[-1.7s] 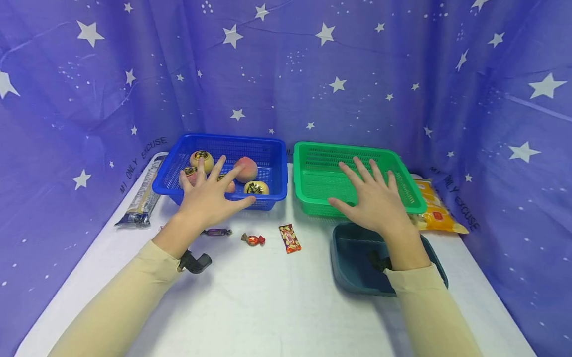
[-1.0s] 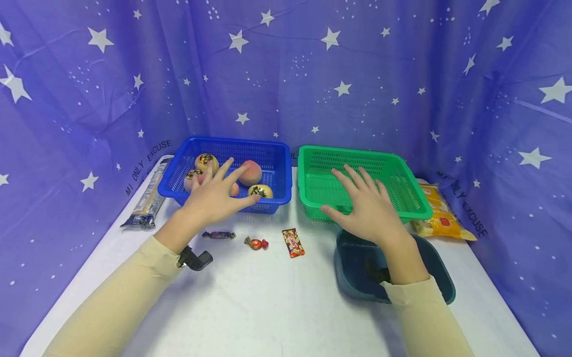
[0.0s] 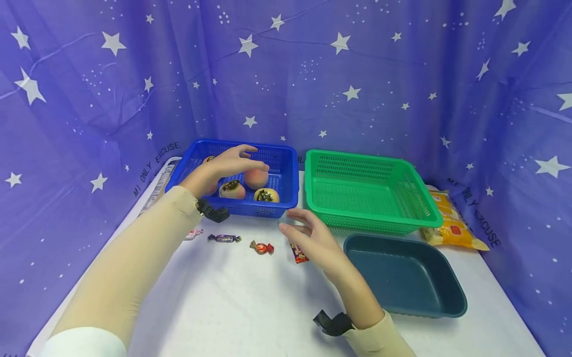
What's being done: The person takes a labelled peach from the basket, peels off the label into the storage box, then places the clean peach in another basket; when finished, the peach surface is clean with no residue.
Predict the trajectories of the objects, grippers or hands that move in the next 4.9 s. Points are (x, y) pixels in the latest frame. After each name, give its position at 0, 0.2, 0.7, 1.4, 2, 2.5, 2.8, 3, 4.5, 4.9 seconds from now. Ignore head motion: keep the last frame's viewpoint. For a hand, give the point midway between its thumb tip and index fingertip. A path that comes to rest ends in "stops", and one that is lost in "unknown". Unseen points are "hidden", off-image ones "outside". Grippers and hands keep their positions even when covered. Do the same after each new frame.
pink peach: (256, 177) (256, 177) (256, 177) (257, 176) (254, 172) (261, 160) (268, 167) (273, 181) (262, 275) (265, 275)
black and gold label: hidden hidden hidden hidden hidden hidden (257, 156) (263, 170) (258, 265) (266, 265)
left hand: (275, 158) (275, 158) (274, 164) (271, 170) (268, 164) (273, 153) (281, 162) (286, 177) (280, 272) (279, 270)
right hand: (297, 218) (299, 217) (301, 205) (300, 202) (301, 199) (300, 199) (300, 199) (300, 199) (302, 211) (297, 225)

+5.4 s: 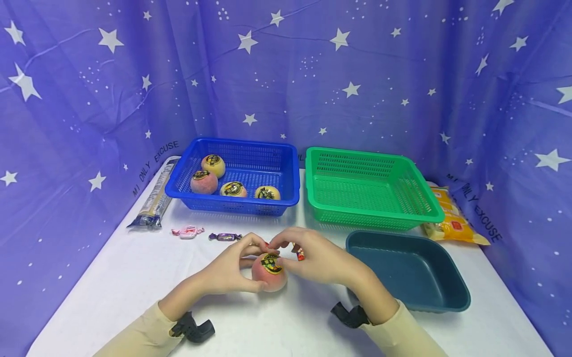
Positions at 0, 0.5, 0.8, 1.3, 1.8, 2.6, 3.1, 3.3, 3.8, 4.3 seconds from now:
black and gold label: (272, 263) (272, 264) (277, 267) (301, 265) (342, 250) (365, 265) stops
right hand: (286, 255) (282, 262) (290, 262) (316, 259) (356, 245) (380, 258) (382, 257) (384, 257) (387, 253) (420, 202)

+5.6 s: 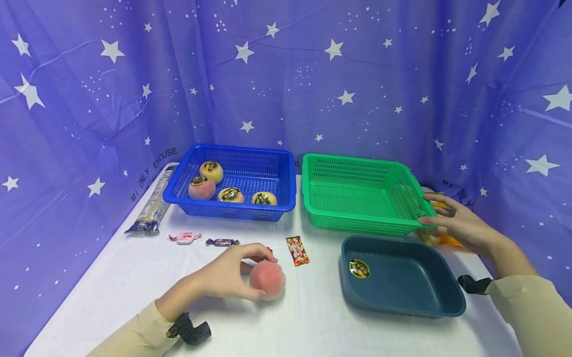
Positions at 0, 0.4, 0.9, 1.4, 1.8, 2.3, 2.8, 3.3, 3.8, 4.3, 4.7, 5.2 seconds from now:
pink peach: (267, 281) (284, 275) (312, 219) (326, 194) (329, 191) (331, 198) (324, 199) stops
left hand: (283, 280) (299, 272) (329, 215) (342, 187) (347, 185) (350, 194) (351, 193) (350, 191) (334, 181) (301, 172) (278, 172) (243, 160)
right hand: (434, 207) (435, 207) (435, 207) (435, 207) (436, 207) (437, 207) (438, 204) (424, 199) (375, 200) (325, 206) (303, 209) (297, 204)

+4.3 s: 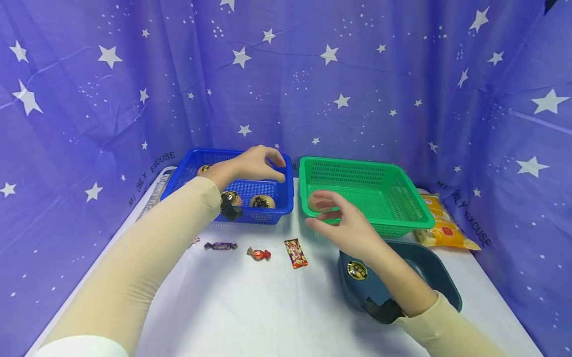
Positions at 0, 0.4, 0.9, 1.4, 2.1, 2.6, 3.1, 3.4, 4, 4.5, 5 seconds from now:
yellow peach with a red blush: (206, 175) (206, 175) (206, 175) (206, 175) (217, 176) (226, 168) (232, 161) (237, 166) (249, 207) (261, 280) (265, 287)
black and gold label: (205, 170) hidden hidden hidden hidden (223, 159) (226, 153) (229, 159) (237, 203) (255, 277) (264, 283)
left hand: (298, 174) (275, 175) (240, 163) (233, 168) (231, 172) (239, 162) (246, 156) (249, 162) (261, 206) (277, 280) (283, 290)
right hand: (322, 208) (300, 211) (294, 206) (293, 205) stops

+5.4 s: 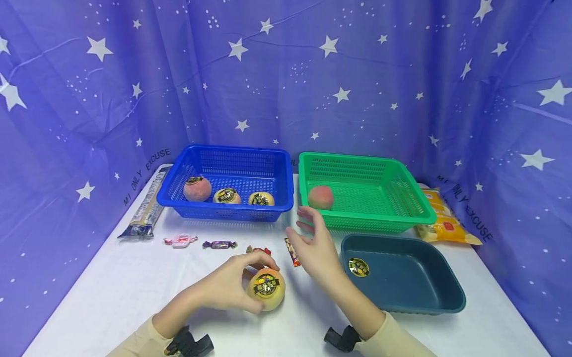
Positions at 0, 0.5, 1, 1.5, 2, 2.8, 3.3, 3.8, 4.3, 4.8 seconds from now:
black and gold label: (266, 286) (265, 285) (263, 286) (268, 283) (297, 273) (366, 256) (382, 267) stops
right hand: (305, 218) (282, 268) (273, 278) (281, 278) (314, 269) (379, 249) (395, 261) (402, 260) (402, 253) (430, 198)

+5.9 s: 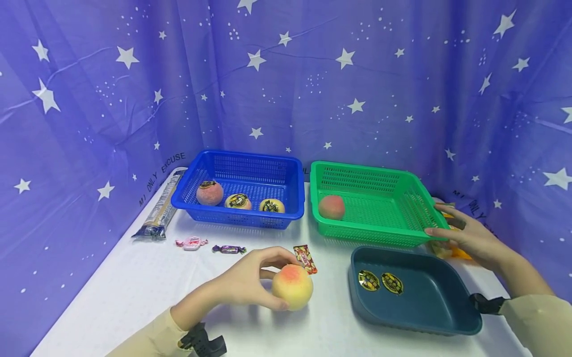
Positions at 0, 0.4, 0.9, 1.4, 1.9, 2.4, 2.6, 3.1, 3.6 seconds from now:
yellow peach with a red blush: (292, 288) (329, 259) (351, 212) (361, 202) (364, 206) (360, 202) (351, 197) stops
left hand: (307, 284) (343, 257) (368, 210) (379, 198) (385, 203) (384, 200) (379, 198) (336, 180) (285, 172)
right hand: (445, 218) (445, 218) (445, 217) (446, 217) (445, 217) (446, 214) (439, 213) (394, 216) (352, 219)

